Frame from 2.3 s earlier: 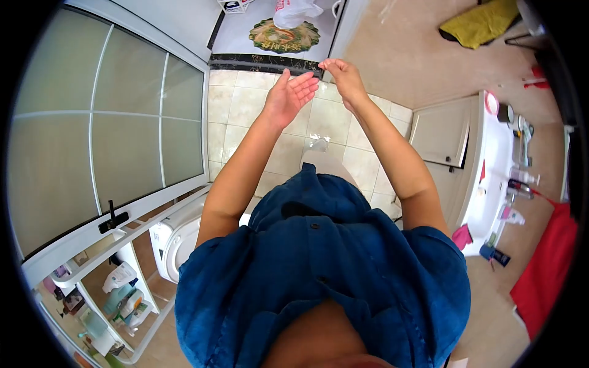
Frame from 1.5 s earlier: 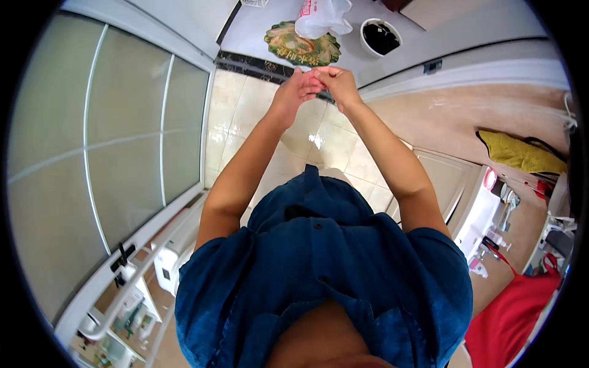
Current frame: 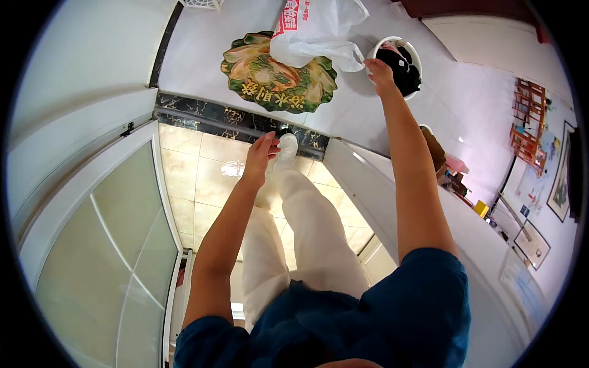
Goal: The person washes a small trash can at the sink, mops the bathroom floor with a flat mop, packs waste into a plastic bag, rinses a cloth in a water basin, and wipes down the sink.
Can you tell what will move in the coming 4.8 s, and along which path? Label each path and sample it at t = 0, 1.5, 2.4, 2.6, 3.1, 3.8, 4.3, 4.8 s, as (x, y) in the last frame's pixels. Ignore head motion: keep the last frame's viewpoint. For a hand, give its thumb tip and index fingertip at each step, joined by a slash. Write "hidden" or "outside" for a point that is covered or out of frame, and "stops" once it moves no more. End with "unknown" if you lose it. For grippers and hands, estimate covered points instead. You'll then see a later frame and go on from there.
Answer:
white plastic bag with red print: (315, 31) (307, 61) (298, 67) (299, 69) (296, 73) (303, 71) (303, 71) hidden
left hand: (269, 136)/(275, 134) (287, 91)/(294, 87) (275, 89)/(277, 92) (281, 89)/(281, 91) (266, 84)/(265, 87) (246, 202)/(242, 200) (369, 323)/(377, 317) (387, 341)/(389, 336)
right hand: (364, 62)/(364, 62) (322, 115)/(323, 113) (285, 91)/(282, 92) (287, 93)/(283, 85) (320, 79)/(304, 75) (308, 269)/(312, 269) (347, 354)/(349, 347) (358, 356)/(360, 354)

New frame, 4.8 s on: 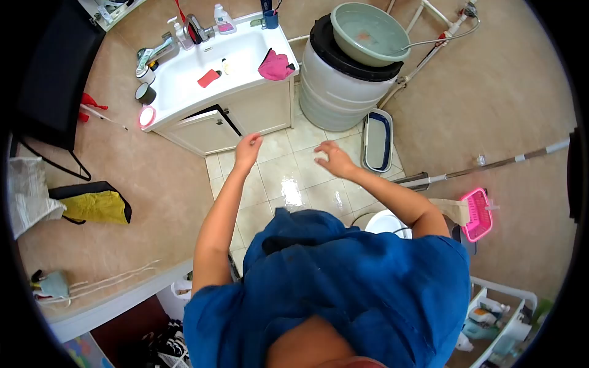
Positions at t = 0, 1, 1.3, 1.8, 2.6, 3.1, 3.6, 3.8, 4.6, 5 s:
pink and black cleaning cloth: (275, 65) outside (366, 31) (365, 33) (372, 21) (365, 27) (371, 11) (378, 11) (376, 10) (388, 17)
left hand: (261, 139)/(258, 135) outside (362, 21)/(360, 14) (371, 21)/(366, 23) (357, 10)/(351, 14) (359, 31)/(350, 20) (366, 4)/(373, 9) (371, 7)/(373, 7) (370, 3)/(376, 7) (381, 7)/(380, 9)
right hand: (316, 162)/(316, 152) (374, 24)/(371, 27) (370, 30)/(376, 26) (375, 30)/(368, 31) (386, 18)/(386, 18) (371, 32)/(377, 30) (375, 2)/outside (386, 3)/(381, 3) outside (386, 12)/(382, 10)

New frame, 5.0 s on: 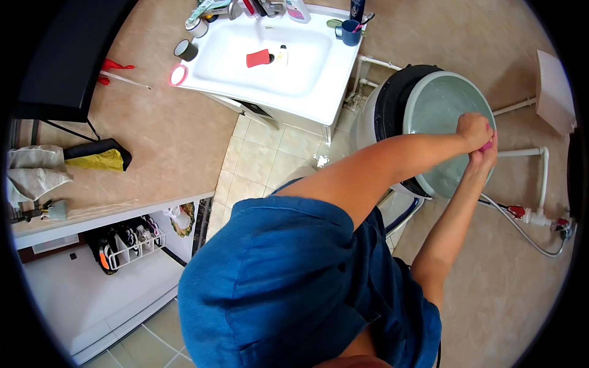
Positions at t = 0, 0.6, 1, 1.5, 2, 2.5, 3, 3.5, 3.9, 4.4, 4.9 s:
pink and black cleaning cloth: (486, 144) (432, 100) (328, 71) (241, 90) (257, 100) (202, 97) (233, 103) (208, 88) (198, 82) (301, 91) (310, 78)
left hand: (488, 131)/(483, 131) (433, 79)/(433, 82) (307, 54)/(312, 55) (211, 112)/(209, 109) (206, 135)/(204, 131) (216, 142)/(215, 138) (220, 164)/(220, 161) (216, 141)/(215, 137) (221, 144)/(221, 141) (251, 103)/(247, 89) (261, 102)/(257, 86)
right hand: (492, 134)/(490, 126) (447, 80)/(444, 70) (339, 59)/(342, 51) (241, 103)/(235, 93) (263, 115)/(250, 100) (209, 109)/(201, 107) (239, 113)/(231, 108) (222, 100)/(204, 94) (198, 94)/(191, 88) (307, 106)/(295, 90) (310, 90)/(302, 83)

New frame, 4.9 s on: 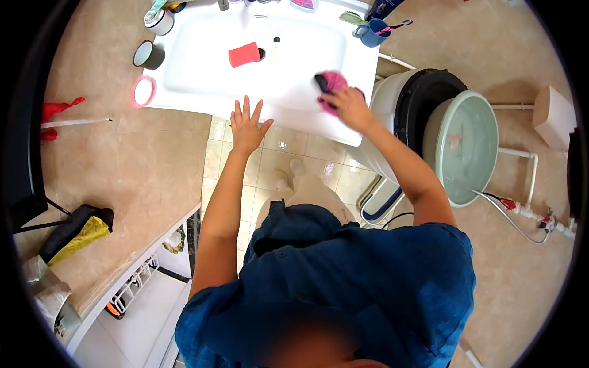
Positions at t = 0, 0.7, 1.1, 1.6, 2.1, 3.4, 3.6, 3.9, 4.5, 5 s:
pink and black cleaning cloth: (333, 91) (285, 85) (304, 70) (244, 82) (244, 83) (202, 64) (196, 83) (180, 83) (210, 17) (194, 52)
right hand: (335, 106)/(324, 97) (292, 95)/(279, 88) (296, 77)/(299, 79) (243, 86)/(240, 79) (243, 83)/(242, 81) (202, 72)/(193, 66) (199, 87)/(191, 82) (181, 88)/(178, 81) (219, 28)/(212, 25) (190, 63)/(189, 53)

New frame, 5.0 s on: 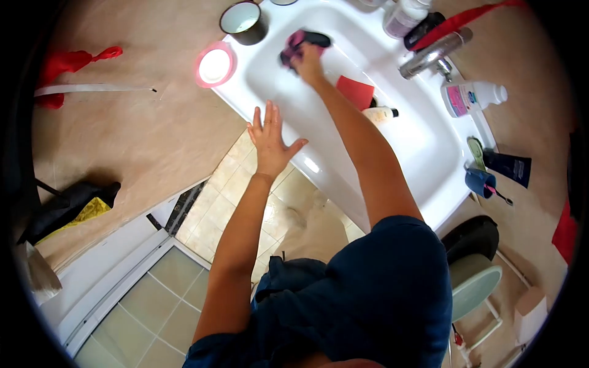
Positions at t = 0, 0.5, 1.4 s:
pink and black cleaning cloth: (303, 49) (384, 180) (391, 235)
left hand: (302, 141)/(276, 105) (303, 140)/(279, 107) (291, 132)/(281, 106)
right hand: (291, 60)/(296, 45) (383, 194)/(377, 180) (383, 256)/(382, 241)

